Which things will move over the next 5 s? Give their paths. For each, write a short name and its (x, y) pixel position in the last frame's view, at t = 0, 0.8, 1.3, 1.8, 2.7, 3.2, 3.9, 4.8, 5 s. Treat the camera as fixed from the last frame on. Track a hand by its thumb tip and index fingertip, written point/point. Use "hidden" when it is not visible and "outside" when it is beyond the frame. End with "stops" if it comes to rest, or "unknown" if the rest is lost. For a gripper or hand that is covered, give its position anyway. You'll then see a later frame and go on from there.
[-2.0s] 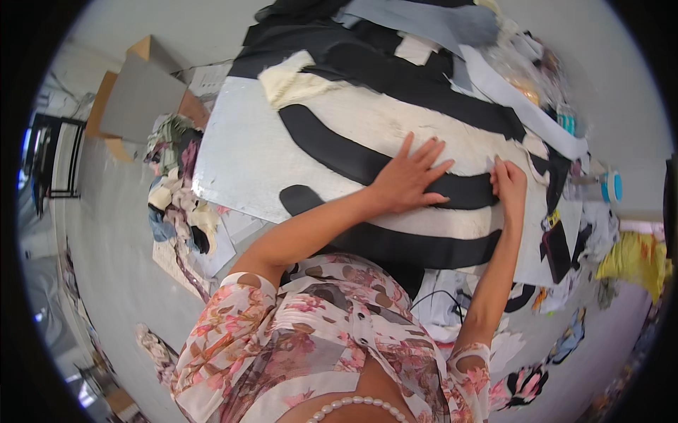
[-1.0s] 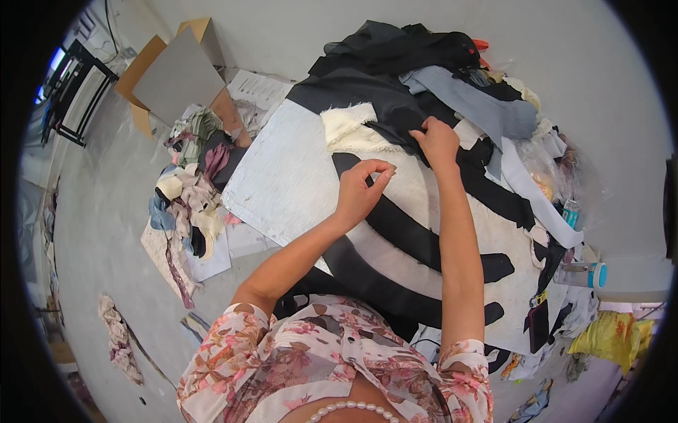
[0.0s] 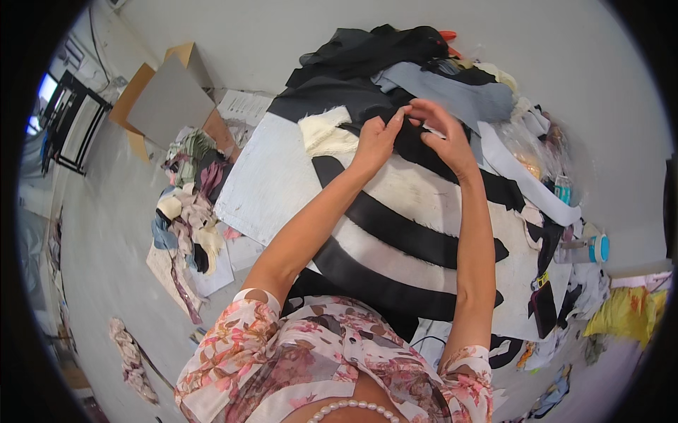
curved black fabric strip: (436, 157) (496, 192) (390, 238) (384, 226) (393, 230) (405, 236) (416, 241) (394, 228) (391, 227)
left hand: (400, 113)/(408, 117) (438, 126)/(436, 128) (328, 172)/(323, 178) (321, 160)/(317, 163) (371, 186)/(368, 160) (393, 207)/(398, 180) (418, 226)/(428, 202) (453, 260)/(460, 225) (453, 260)/(461, 226)
right hand: (425, 133)/(418, 105) (548, 258)/(556, 256) (431, 275)/(445, 265) (424, 256)/(436, 245) (434, 249)/(441, 233) (444, 250)/(452, 232) (463, 254)/(470, 238) (485, 254)/(494, 239) (486, 250)/(496, 237)

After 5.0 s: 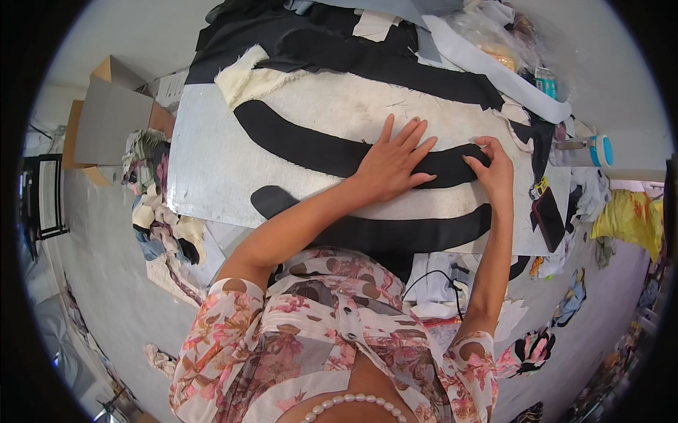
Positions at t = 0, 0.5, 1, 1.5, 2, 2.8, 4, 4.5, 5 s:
sheer black interfacing strip: (371, 234) (371, 234) (371, 234) (371, 234) (354, 228) (358, 197) (433, 147) (355, 154) (354, 156)
right hand: (469, 159)/(477, 143) (481, 155)/(492, 143) (507, 136)/(500, 140) (324, 227)/(331, 210) (314, 205)/(316, 203) (335, 207)/(334, 185) (540, 165)/(545, 145) (437, 191)/(442, 180) (430, 175)/(434, 165)

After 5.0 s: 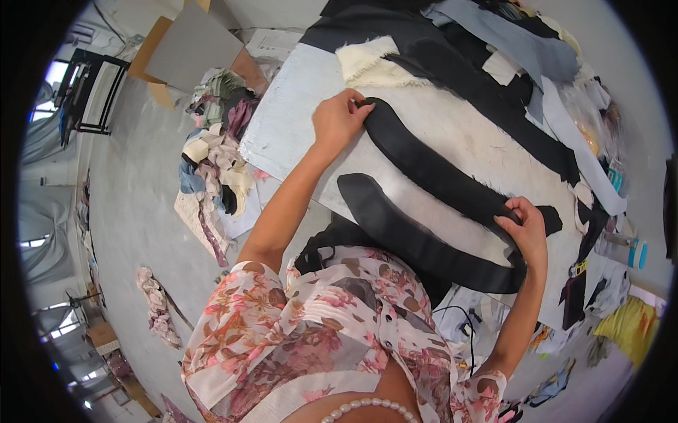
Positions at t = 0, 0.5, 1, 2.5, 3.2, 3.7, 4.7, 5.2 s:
curved black fabric strip: (498, 108) (498, 108) (498, 108) (498, 108) (498, 108) (498, 108) (503, 117) (477, 100)
left hand: (367, 108)/(358, 102) (404, 122)/(402, 90) (404, 129)/(406, 95) unknown
right hand: (499, 221)/(506, 213) (491, 235)/(499, 221) (492, 223)/(504, 206) (535, 225)/(545, 212) (547, 239)/(558, 234) (545, 219)/(552, 219) (447, 64)/(454, 64) (455, 53)/(456, 54)

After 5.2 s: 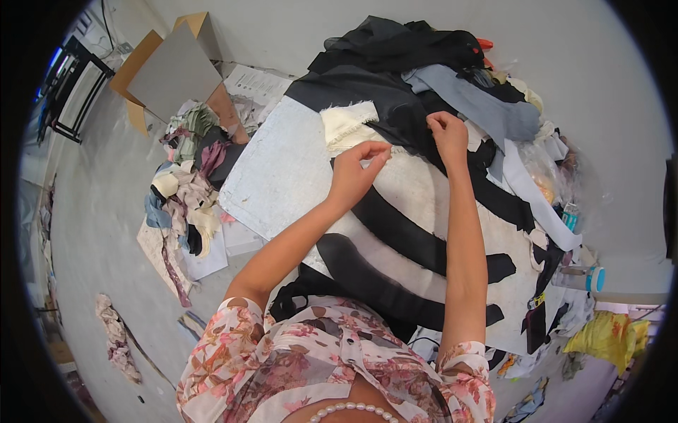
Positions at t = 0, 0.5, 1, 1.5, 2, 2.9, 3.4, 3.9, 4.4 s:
curved black fabric strip: (443, 161) (462, 173) (472, 174) (478, 178) (500, 216) (395, 231) (402, 237) (406, 238) (412, 243)
left hand: (387, 157)/(388, 148) (445, 119)/(447, 129) (440, 114)/(450, 118) (463, 142)/(462, 137) (462, 162)/(434, 133) (339, 162)/(334, 164) (369, 184)/(370, 160) (389, 203)/(395, 174) (412, 225)/(424, 200)
right hand: (428, 119)/(429, 119) (460, 145)/(452, 112) (476, 149)/(472, 147) (484, 161)/(481, 154) (546, 271)/(555, 257) (432, 263)/(443, 249) (436, 263)/(445, 248) (438, 254)/(448, 239) (446, 258)/(456, 243)

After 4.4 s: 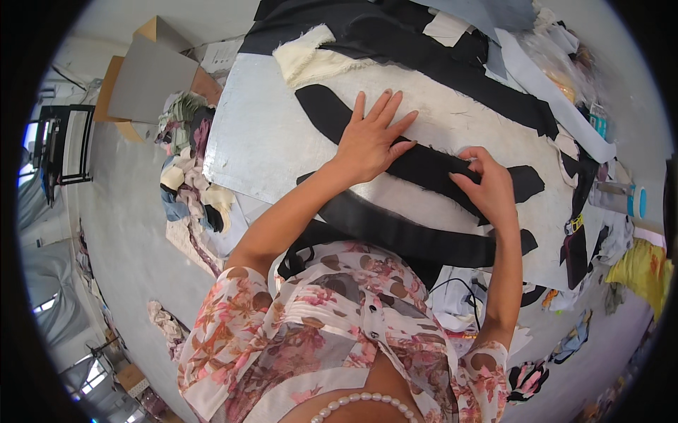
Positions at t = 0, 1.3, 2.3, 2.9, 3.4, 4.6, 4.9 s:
sheer black interfacing strip: (403, 234) (403, 234) (403, 234) (408, 244) (451, 228) (401, 211) (412, 205)
sheer black interfacing strip: hidden hidden hidden hidden (397, 225) (349, 204) (347, 207)
left hand: (409, 143)/(415, 113) (486, 197)/(495, 158) (477, 194)/(495, 154) (460, 240)/(486, 186) (391, 223)/(398, 216) (329, 176)/(317, 179) (316, 173)/(300, 178)
right hand: (458, 177)/(467, 157) (525, 191)/(534, 172) (522, 218)/(532, 209) (513, 251)/(527, 227) (539, 230)/(549, 218) (410, 198)/(415, 191) (425, 204)/(430, 206)

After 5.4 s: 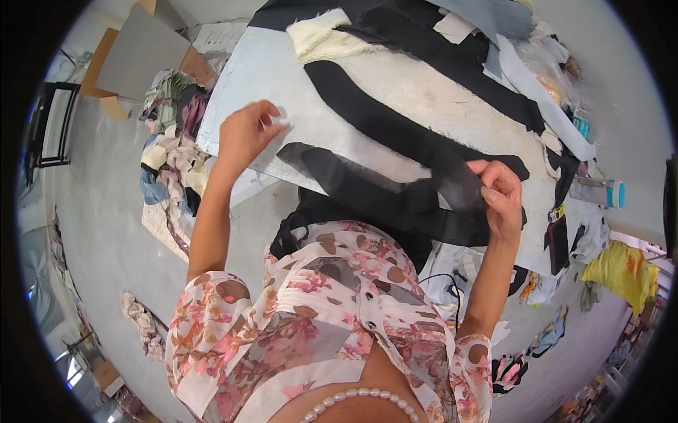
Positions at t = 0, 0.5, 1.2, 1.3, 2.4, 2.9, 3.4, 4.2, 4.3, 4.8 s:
sheer black interfacing strip: (458, 188) (443, 166) (400, 138) (400, 138) (403, 140) stops
left hand: (288, 122)/(274, 127) (407, 116)/(412, 120) (319, 75)/(313, 82) (319, 75)/(312, 81) (366, 96)/(359, 60) (383, 116)/(383, 70) (401, 137)/(411, 90) unknown
right hand: (483, 192)/(484, 191) (465, 187)/(471, 182) (429, 159)/(431, 131) (429, 158)/(431, 130) (430, 165)/(434, 134) (430, 159)/(438, 127) (441, 159)/(449, 128) (477, 172)/(486, 144) (477, 171)/(486, 143) (501, 179)/(510, 154)

